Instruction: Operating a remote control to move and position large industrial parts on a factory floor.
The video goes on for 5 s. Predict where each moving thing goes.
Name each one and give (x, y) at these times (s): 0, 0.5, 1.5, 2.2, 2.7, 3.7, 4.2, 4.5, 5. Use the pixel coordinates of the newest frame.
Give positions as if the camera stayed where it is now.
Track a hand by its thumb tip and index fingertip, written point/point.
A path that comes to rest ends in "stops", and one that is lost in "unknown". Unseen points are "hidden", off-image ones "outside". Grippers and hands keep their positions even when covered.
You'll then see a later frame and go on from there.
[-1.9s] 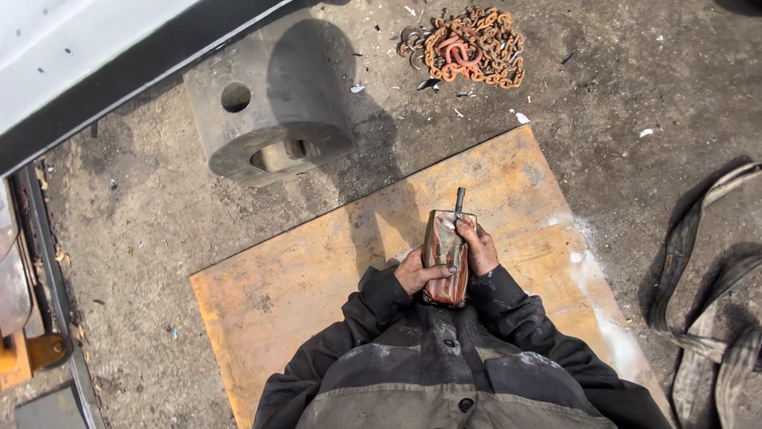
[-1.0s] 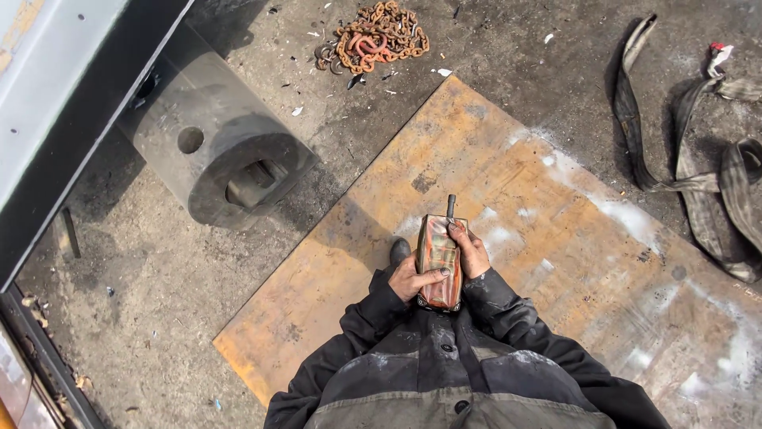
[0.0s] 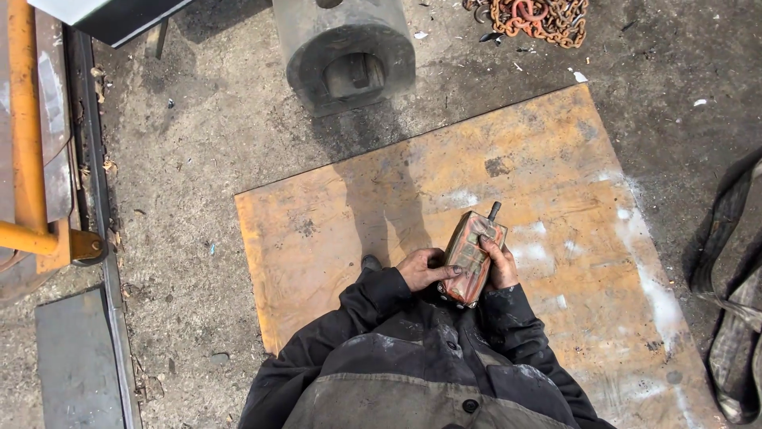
orange crane remote control: (472, 259) (440, 214) (420, 102) (337, 80) (282, 39) (274, 50) (286, 89) (276, 64) (284, 69)
large light grey steel panel: (107, 14) (107, 14) (107, 14) outside outside outside outside outside outside
left hand: (456, 275)/(448, 266) (252, 235)/(271, 217) outside outside outside outside outside unknown
right hand: (486, 243)/(486, 238) (477, 267)/(478, 251) (428, 80)/(435, 92) (354, 68)/(360, 75) (293, 23)/(303, 35) (285, 37)/(295, 50) (302, 79)/(307, 86) (290, 53)/(296, 63) (297, 56)/(305, 67)

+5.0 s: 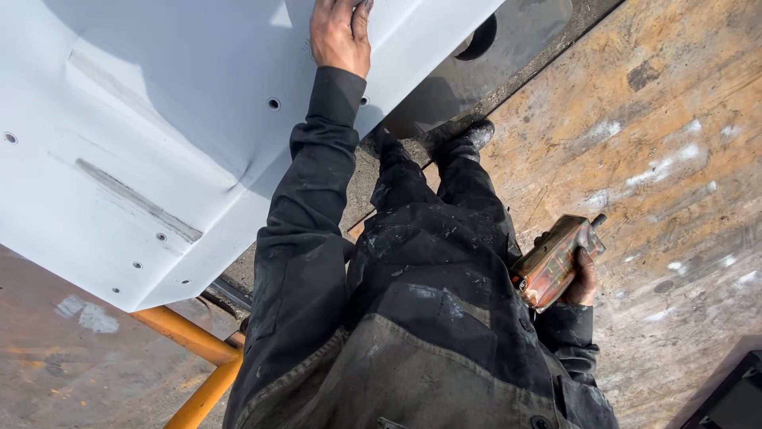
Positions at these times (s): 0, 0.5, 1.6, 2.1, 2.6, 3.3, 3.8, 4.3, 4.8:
orange crane remote control: (556, 262) (559, 266) (548, 273) (543, 262) (549, 264) (705, 95) (748, 47) (741, 58) (743, 71)
large light grey steel panel: (173, 107) (180, 108) hidden (155, 77) (172, 61) (264, 38) (291, 45) (292, 47) outside
left hand: (374, 16)/(373, 16) (420, 58)/(417, 55) unknown
right hand: (583, 254)/(573, 240) (590, 257)/(578, 246) (582, 273)/(575, 266) (576, 262)/(569, 251) (588, 263)/(577, 252) (749, 73)/(720, 62) outside/(734, 6) outside/(744, 22) outside/(742, 25)

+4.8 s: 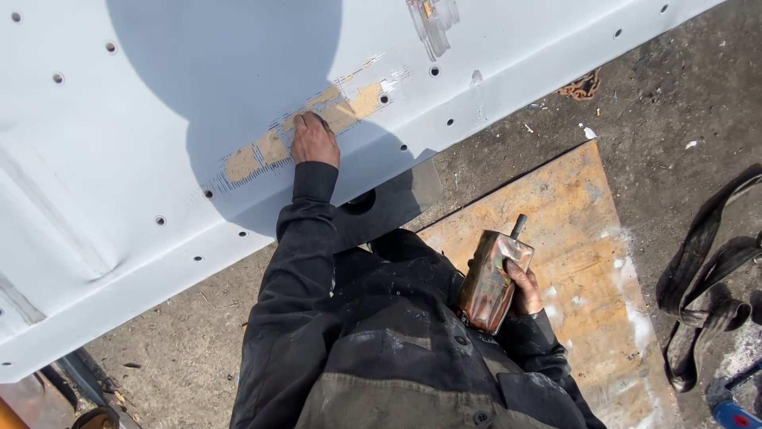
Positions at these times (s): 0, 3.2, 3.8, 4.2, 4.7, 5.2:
orange crane remote control: (493, 281) (503, 305) (509, 301) (462, 298) (372, 384) (365, 428)
large light grey steel panel: (238, 119) hidden (210, 111) (77, 138) stops
right hand: (504, 261)/(496, 252) (526, 298)/(517, 288) (530, 295)/(523, 280) (481, 295)/(476, 271) (393, 374)/(393, 346) (400, 402)/(398, 381)

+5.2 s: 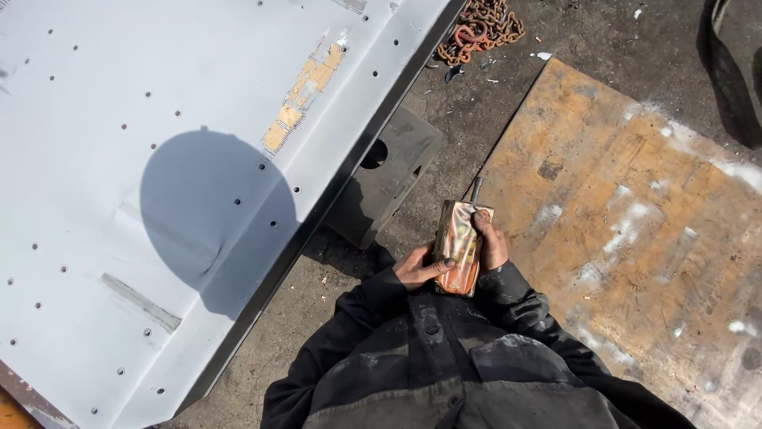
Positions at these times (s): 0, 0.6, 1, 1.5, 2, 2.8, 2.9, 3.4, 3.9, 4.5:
orange crane remote control: (461, 248) (538, 356) (540, 381) (497, 419) outside outside outside outside outside outside
large light grey steel panel: (173, 179) (173, 179) (173, 179) (173, 179) (173, 179) (173, 179) (173, 179) (173, 179) (72, 197) (131, 185)
left hand: (455, 260)/(452, 253) (549, 377)/(536, 369) (545, 400)/(528, 392) outside/(490, 426) outside outside outside outside outside (153, 359)/(108, 358)
right hand: (482, 225)/(473, 218) (548, 324)/(534, 319) (551, 344)/(537, 346) (504, 383)/(496, 376) outside outside outside (451, 425)/(460, 402) (420, 428)/(417, 416) outside

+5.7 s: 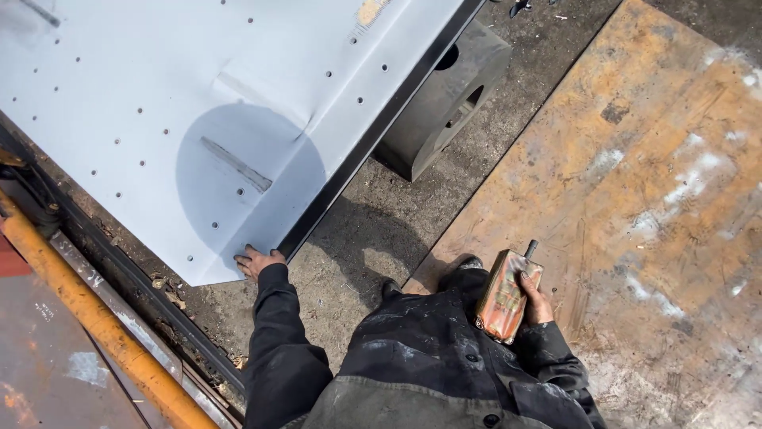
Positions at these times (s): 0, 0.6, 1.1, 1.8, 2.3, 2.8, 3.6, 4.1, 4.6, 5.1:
orange crane remote control: (507, 296) (648, 244) (749, 144) outside outside outside outside (753, 241) outside (754, 303)
large light grey steel panel: (214, 107) (244, 80) stops
left hand: (271, 251)/(246, 247) (426, 235)/(420, 234) (549, 112)/(539, 108) (554, 180)/(543, 187) (550, 199)/(541, 200) (570, 233)/(554, 242) (529, 276)/(519, 276) (521, 294)/(507, 295) (530, 308)/(513, 309) (594, 304)/(573, 297)
right hand: (522, 274)/(522, 277) (672, 219)/(657, 232) outside/(761, 142) outside outside outside outside outside outside outside/(749, 268)

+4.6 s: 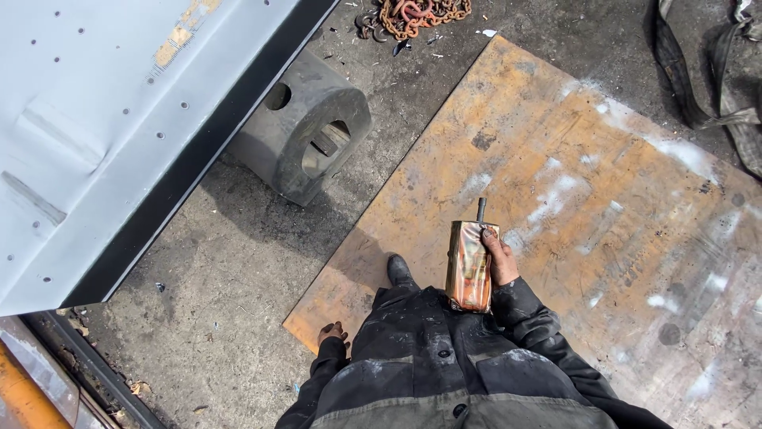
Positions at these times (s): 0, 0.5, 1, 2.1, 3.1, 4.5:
orange crane remote control: (472, 266) (466, 303) (426, 339) outside outside outside
left hand: (339, 317)/(331, 319) (357, 310)/(350, 305) (419, 350)/(412, 312) outside outside outside
right hand: (487, 235)/(481, 239) (475, 271)/(468, 272) (438, 307)/(433, 301) outside outside outside

